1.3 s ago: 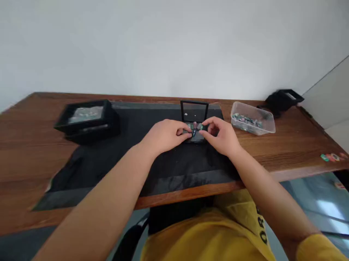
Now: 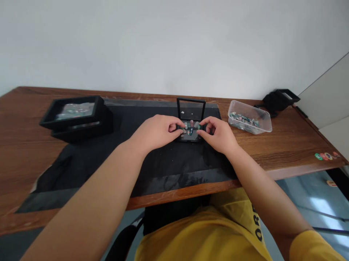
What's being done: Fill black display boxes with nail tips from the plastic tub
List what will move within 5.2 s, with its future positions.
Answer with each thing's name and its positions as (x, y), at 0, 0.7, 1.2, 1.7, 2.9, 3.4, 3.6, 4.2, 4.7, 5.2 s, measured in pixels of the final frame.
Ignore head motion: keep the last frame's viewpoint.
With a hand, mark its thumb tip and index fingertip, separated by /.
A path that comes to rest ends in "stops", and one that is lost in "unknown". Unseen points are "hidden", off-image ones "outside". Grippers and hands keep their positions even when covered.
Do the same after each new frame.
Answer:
left hand: (179, 131)/(182, 130) (184, 132)/(181, 134) (185, 132)/(181, 133) (186, 133)/(183, 132) (182, 143)/(180, 141) (182, 142)/(180, 142) (182, 142)/(179, 142) (180, 143)/(178, 141) (179, 137)/(176, 136) (177, 134)/(174, 134)

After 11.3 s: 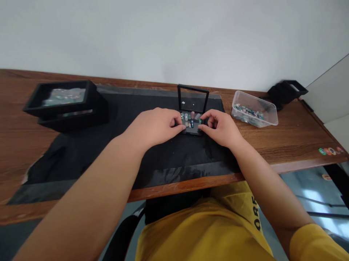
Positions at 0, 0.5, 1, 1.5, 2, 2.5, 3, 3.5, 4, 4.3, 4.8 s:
left hand: (182, 127)/(178, 129) (182, 124)/(176, 127) (182, 123)/(177, 126) (184, 122)/(177, 126) (178, 127)/(174, 128) (181, 128)/(175, 127) (180, 126)/(175, 127) (182, 123)/(170, 126) (161, 82)/(158, 103) (178, 98)/(168, 76) (182, 107)/(180, 93)
right hand: (200, 127)/(201, 121) (199, 127)/(201, 122) (197, 126)/(199, 123) (197, 127)/(199, 123) (199, 127)/(201, 124) (197, 127)/(198, 125) (197, 127)/(198, 125) (197, 127)/(199, 124) (195, 128)/(200, 124) (198, 122)/(205, 114) (201, 122)/(208, 110)

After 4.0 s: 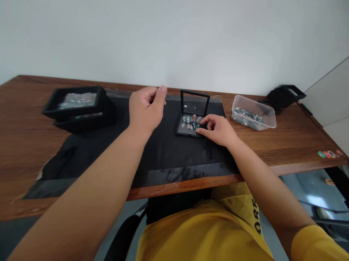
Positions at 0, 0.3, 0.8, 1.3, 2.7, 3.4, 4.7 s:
black display box with clear window: (192, 122) (192, 122) (193, 122) (198, 125) (193, 133) (198, 117) (144, 72)
left hand: (165, 87)/(162, 106) (180, 102)/(171, 82) (184, 110)/(182, 97) (190, 115)/(190, 111) (190, 148)/(196, 120) (196, 133)/(196, 99) (144, 79)/(136, 80)
right hand: (196, 130)/(201, 126) (198, 124)/(206, 117) (202, 124)/(208, 113) (211, 105)/(208, 106) (197, 141)/(205, 138) (197, 124)/(204, 124) (203, 115)/(203, 117)

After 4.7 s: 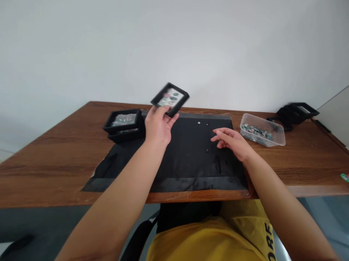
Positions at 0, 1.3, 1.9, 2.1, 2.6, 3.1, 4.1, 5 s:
black display box with clear window: (170, 99) (131, 112) (128, 115) (129, 116) (124, 115) (122, 115) (147, 124) (147, 124)
left hand: (170, 104)/(164, 105) (127, 104)/(131, 106) (137, 106)/(136, 109) (138, 106)/(138, 108) (146, 110)/(139, 110) (146, 111)/(141, 108) (157, 106)/(151, 104) (129, 121)/(117, 115)
right hand: (213, 131)/(213, 132) (211, 139)/(213, 135) (207, 149)/(208, 140) stops

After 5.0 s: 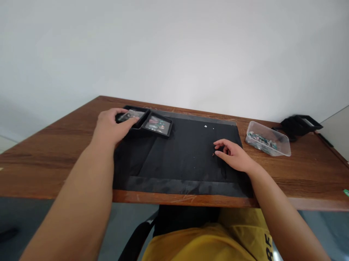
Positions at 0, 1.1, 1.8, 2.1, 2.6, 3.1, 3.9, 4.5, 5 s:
black display box with clear window: (158, 125) (158, 125) (164, 125) (159, 117) (119, 104) (132, 114) (133, 116) (139, 116) (134, 114)

